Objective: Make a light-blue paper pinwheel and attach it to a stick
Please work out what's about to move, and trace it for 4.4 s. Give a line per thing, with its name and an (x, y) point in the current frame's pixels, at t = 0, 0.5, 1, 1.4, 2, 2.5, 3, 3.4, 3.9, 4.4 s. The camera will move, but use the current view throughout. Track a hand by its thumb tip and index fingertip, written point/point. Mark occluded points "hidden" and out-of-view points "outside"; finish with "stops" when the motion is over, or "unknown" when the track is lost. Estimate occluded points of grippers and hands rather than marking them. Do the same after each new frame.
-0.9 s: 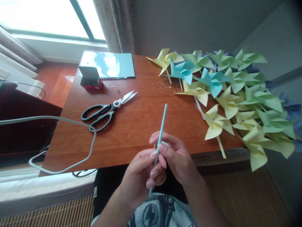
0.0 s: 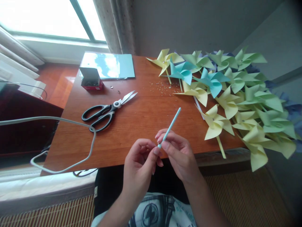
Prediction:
light-blue rolled paper stick: (161, 144) (161, 142) (158, 145) (159, 149) (158, 146) (157, 144) (155, 144) (155, 146) (160, 149) (162, 148)
left hand: (160, 148)/(155, 150) (161, 150)/(159, 146) (160, 149)/(161, 153) (161, 153)/(161, 161) (164, 155)/(162, 152) (159, 149)/(161, 156) (155, 145)/(153, 153) (157, 147)/(156, 150) (161, 149)/(160, 153) (162, 147)/(157, 152)
right hand: (162, 143)/(160, 144) (161, 141)/(159, 142) (163, 145)/(157, 141) (162, 147)/(157, 147) (158, 146)/(156, 143) (164, 149)/(157, 139) (167, 147)/(159, 138) (165, 147)/(158, 140) (164, 151)/(157, 141) (163, 146)/(159, 149)

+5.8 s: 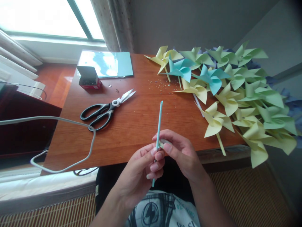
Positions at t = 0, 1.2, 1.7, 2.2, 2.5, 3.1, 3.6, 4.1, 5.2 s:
left hand: (160, 148)/(162, 156) (159, 150)/(159, 156) (160, 150)/(163, 154) (163, 153)/(164, 160) (163, 154)/(165, 161) (161, 147)/(160, 149) (160, 153)/(161, 149) (160, 149)/(160, 152) (162, 149)/(159, 151)
right hand: (163, 145)/(156, 140) (162, 145)/(156, 141) (163, 145)/(157, 142) (163, 149)/(156, 146) (163, 152)/(158, 151) (161, 147)/(157, 146) (162, 148)/(155, 146) (160, 147)/(155, 144) (162, 149)/(160, 149)

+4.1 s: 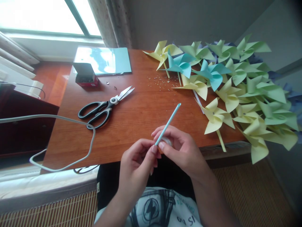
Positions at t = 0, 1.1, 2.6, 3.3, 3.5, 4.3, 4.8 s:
left hand: (159, 147)/(159, 150) (161, 146)/(158, 149) (159, 148)/(162, 144) (161, 148)/(163, 153) (161, 146)/(162, 156) (158, 143)/(160, 147) (156, 144)/(156, 142)
right hand: (159, 144)/(154, 142) (161, 146)/(159, 146) (162, 142)/(157, 141) (164, 142)/(156, 144) (164, 141)/(156, 142) (161, 139)/(155, 138) (161, 138)/(155, 142)

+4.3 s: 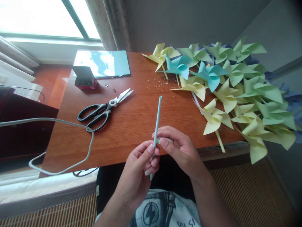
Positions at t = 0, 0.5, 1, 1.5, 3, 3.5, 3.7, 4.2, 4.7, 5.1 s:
light-blue rolled paper stick: (155, 141) (156, 140) (157, 139) (157, 140) (156, 141) (160, 143) (161, 142) (166, 140) (159, 139) (157, 140)
left hand: (156, 145)/(159, 149) (155, 146)/(155, 144) (153, 149)/(157, 143) (153, 148)/(158, 143) (157, 147)/(153, 144) (158, 146)/(154, 149) (162, 149)/(156, 147) (162, 150)/(162, 155) (157, 145)/(161, 152) (156, 144)/(156, 151)
right hand: (160, 141)/(154, 140) (159, 139)/(154, 144) (159, 137)/(156, 147) (159, 137)/(161, 152) (158, 145)/(152, 143) (159, 146)/(154, 140) (161, 146)/(155, 144) (163, 145)/(159, 139) (170, 140)/(157, 136) (164, 144)/(154, 137)

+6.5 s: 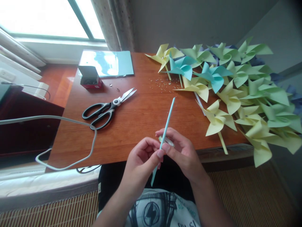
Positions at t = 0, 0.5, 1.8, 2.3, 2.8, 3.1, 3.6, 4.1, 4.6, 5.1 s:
light-blue rolled paper stick: (162, 143) (160, 139) (160, 139) (157, 136) (141, 129) (128, 133) (98, 139) (98, 138) (113, 136) (117, 137)
small roll of clear tape: (167, 141) (168, 142) (163, 144) (162, 143) (150, 134) (138, 133) (117, 143) (118, 141) (121, 139) (134, 135)
black and grey handled scissors: (112, 105) (112, 105) (112, 105) (112, 105) (112, 105) (112, 105) (112, 105) (110, 107) (101, 107) (101, 107)
left hand: (165, 150)/(161, 150) (160, 146)/(156, 149) (158, 141)/(157, 143) (156, 142)/(154, 147) (145, 142)/(141, 137) (132, 140)/(129, 129) (107, 148)/(105, 141) (109, 147)/(105, 139) (119, 142)/(116, 136) (123, 141)/(122, 135)
right hand: (162, 145)/(157, 136) (168, 145)/(160, 133) (162, 148)/(158, 139) (158, 149)/(157, 135) (144, 143)/(143, 129) (129, 141)/(131, 131) (121, 125)/(105, 122) (102, 137)/(99, 131) (124, 146)/(116, 134) (130, 139)/(128, 132)

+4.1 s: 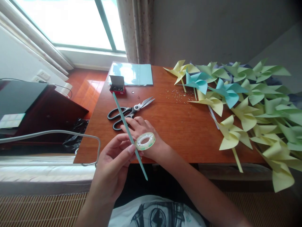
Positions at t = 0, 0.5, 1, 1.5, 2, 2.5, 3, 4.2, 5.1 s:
light-blue rolled paper stick: (130, 137) (139, 137) (142, 139) (118, 137) (124, 131) (130, 130) (138, 127) (149, 129) (143, 126)
small roll of clear tape: (145, 141) (150, 140) (157, 138) (145, 142) (144, 135) (146, 134) (154, 131) (167, 133) (163, 131)
black and grey handled scissors: (133, 111) (133, 111) (133, 111) (133, 111) (156, 123) (162, 123) (181, 163) (177, 166) (189, 169)
left hand: (140, 146)/(135, 139) (145, 143)/(141, 137) (148, 143)/(146, 137) (130, 149)/(127, 140) (133, 141)/(132, 134) (138, 139)/(136, 134) (146, 135)/(144, 130) (158, 141)/(158, 134) (154, 139)/(155, 134)
right hand: (125, 137)/(122, 131) (154, 146)/(144, 135) (155, 141)/(151, 135) (138, 129)/(128, 125) (158, 134)/(165, 132) (169, 136)/(171, 136) (200, 177)/(180, 172) (188, 188)/(176, 189) (210, 196)/(185, 188)

